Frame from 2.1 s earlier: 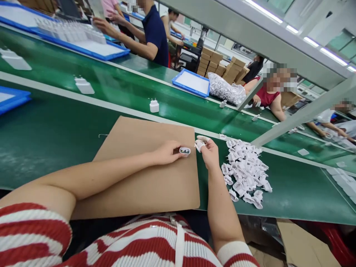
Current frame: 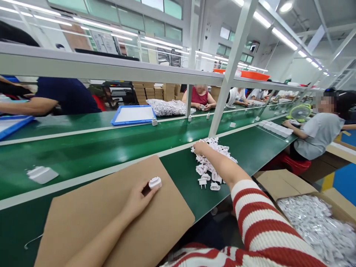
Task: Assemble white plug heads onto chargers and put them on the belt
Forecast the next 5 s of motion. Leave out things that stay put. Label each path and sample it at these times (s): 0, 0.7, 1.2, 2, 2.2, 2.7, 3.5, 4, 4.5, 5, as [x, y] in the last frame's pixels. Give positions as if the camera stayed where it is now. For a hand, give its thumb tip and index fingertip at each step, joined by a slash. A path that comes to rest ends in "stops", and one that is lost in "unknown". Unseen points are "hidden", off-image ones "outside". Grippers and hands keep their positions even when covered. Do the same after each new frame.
white charger body: [155, 184] hidden hidden [102, 154] stops
white plug head: [155, 180] hidden hidden [99, 149] stops
right hand: [192, 152]/[193, 148] [230, 175]/[235, 166] [223, 171]/[226, 168] [226, 166]/[227, 162] stops

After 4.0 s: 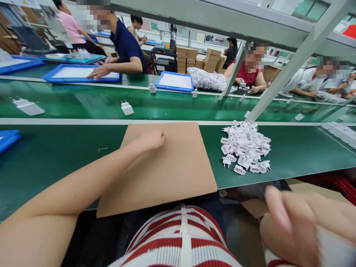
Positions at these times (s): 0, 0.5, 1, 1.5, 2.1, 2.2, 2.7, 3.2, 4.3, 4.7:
white charger body: [248, 114] [248, 114] [248, 114] [248, 114] [248, 114] [248, 114] [233, 112] [207, 123] [182, 131] [181, 131]
white plug head: hidden hidden hidden [200, 117] [200, 143] [200, 144] [200, 146] [212, 126] [179, 125] [178, 126]
left hand: [162, 138]/[160, 141] [192, 125]/[189, 121] [191, 127]/[191, 124] [187, 126]/[190, 124] [192, 122]/[190, 118] [201, 119]/[201, 113] [224, 119]/[224, 115] [199, 136]/[197, 133] [197, 144]/[192, 143] [197, 145]/[193, 143]

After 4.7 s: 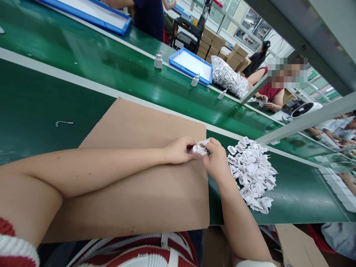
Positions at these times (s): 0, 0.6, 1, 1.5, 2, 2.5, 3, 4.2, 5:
white charger body: [195, 150] [212, 134] [188, 103] [78, 49] stops
white plug head: [200, 148] [210, 129] [188, 98] [55, 32] stops
white plug head: hidden hidden [226, 149] [216, 147] [209, 151] [210, 153] [204, 152] [202, 151] [203, 148]
left hand: [200, 157]/[196, 153] [200, 137]/[200, 130] [185, 107]/[181, 96] [206, 149]/[204, 147] [204, 150]/[202, 149] [202, 151]/[202, 151] [202, 150]/[205, 146] [203, 161]/[205, 151] [205, 156]/[204, 151]
right hand: [206, 153]/[202, 154] [222, 147]/[225, 140] [233, 152]/[227, 146] [219, 145]/[218, 139] [215, 148]/[215, 140] [213, 148]/[214, 142] [215, 150]/[215, 148] [213, 152]/[211, 146] unknown

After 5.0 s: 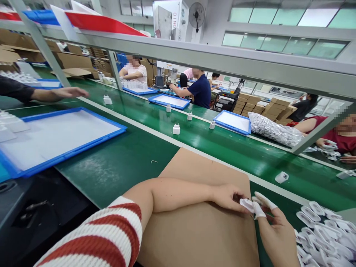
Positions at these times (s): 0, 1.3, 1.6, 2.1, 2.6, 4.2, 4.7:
white charger body: [282, 177] [275, 180] [265, 218] [240, 203] [244, 209] [213, 147] [213, 147]
white plug head: [247, 205] [279, 223] [287, 221] [244, 203] [247, 208] [214, 143] [214, 143]
white plug head: hidden hidden hidden hidden hidden [250, 209] [255, 203]
left hand: [250, 216]/[248, 209] [263, 176]/[259, 173] [241, 208]/[239, 202] [239, 215]/[235, 208] [240, 216]/[233, 210] [260, 173]/[262, 167] [250, 199]/[251, 198]

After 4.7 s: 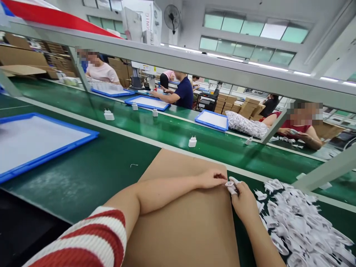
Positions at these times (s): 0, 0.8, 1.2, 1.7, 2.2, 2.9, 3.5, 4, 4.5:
white plug head: [231, 186] [231, 186] [233, 185] [228, 186] [229, 187] [228, 187] [229, 187] [215, 200] [211, 205]
left hand: [226, 184]/[228, 183] [228, 186]/[227, 183] [228, 184]/[225, 185] [227, 186]/[225, 186] [225, 184]/[223, 184] [223, 184]/[222, 184] [220, 181]/[222, 181] [212, 171]/[215, 168] [237, 166]/[239, 153]
right hand: [234, 190]/[229, 183] [230, 182]/[230, 178] [232, 183]/[234, 176] [228, 183]/[229, 180] [227, 186]/[228, 178] [226, 185]/[228, 179] [227, 183]/[228, 179] [220, 204]/[213, 199] [216, 210]/[209, 205]

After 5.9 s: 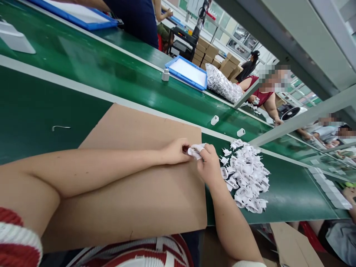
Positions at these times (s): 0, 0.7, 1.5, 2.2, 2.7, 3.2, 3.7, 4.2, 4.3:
white charger body: [191, 152] [192, 152] [197, 157] [200, 150] [169, 96] [153, 94] stops
white plug head: [195, 151] [196, 151] [202, 154] [204, 147] [170, 92] [154, 87] stops
white charger body: [215, 120] [215, 120] [215, 120] [215, 120] [215, 120] [189, 109] [194, 153] [189, 151] [190, 151]
white plug head: hidden hidden hidden hidden [223, 148] [213, 148] [196, 149] stops
left hand: [195, 158]/[190, 154] [196, 159]/[190, 154] [194, 158]/[194, 151] [192, 145]/[191, 140] [166, 102]/[161, 84] [183, 115]/[180, 109] [194, 157]/[188, 153] stops
right hand: [201, 154]/[191, 147] [203, 156]/[194, 155] [202, 155]/[195, 154] [206, 152]/[208, 142] [221, 153]/[219, 144] [210, 146]/[211, 142] [199, 150]/[194, 143] [196, 151]/[190, 148] [198, 149]/[192, 145]

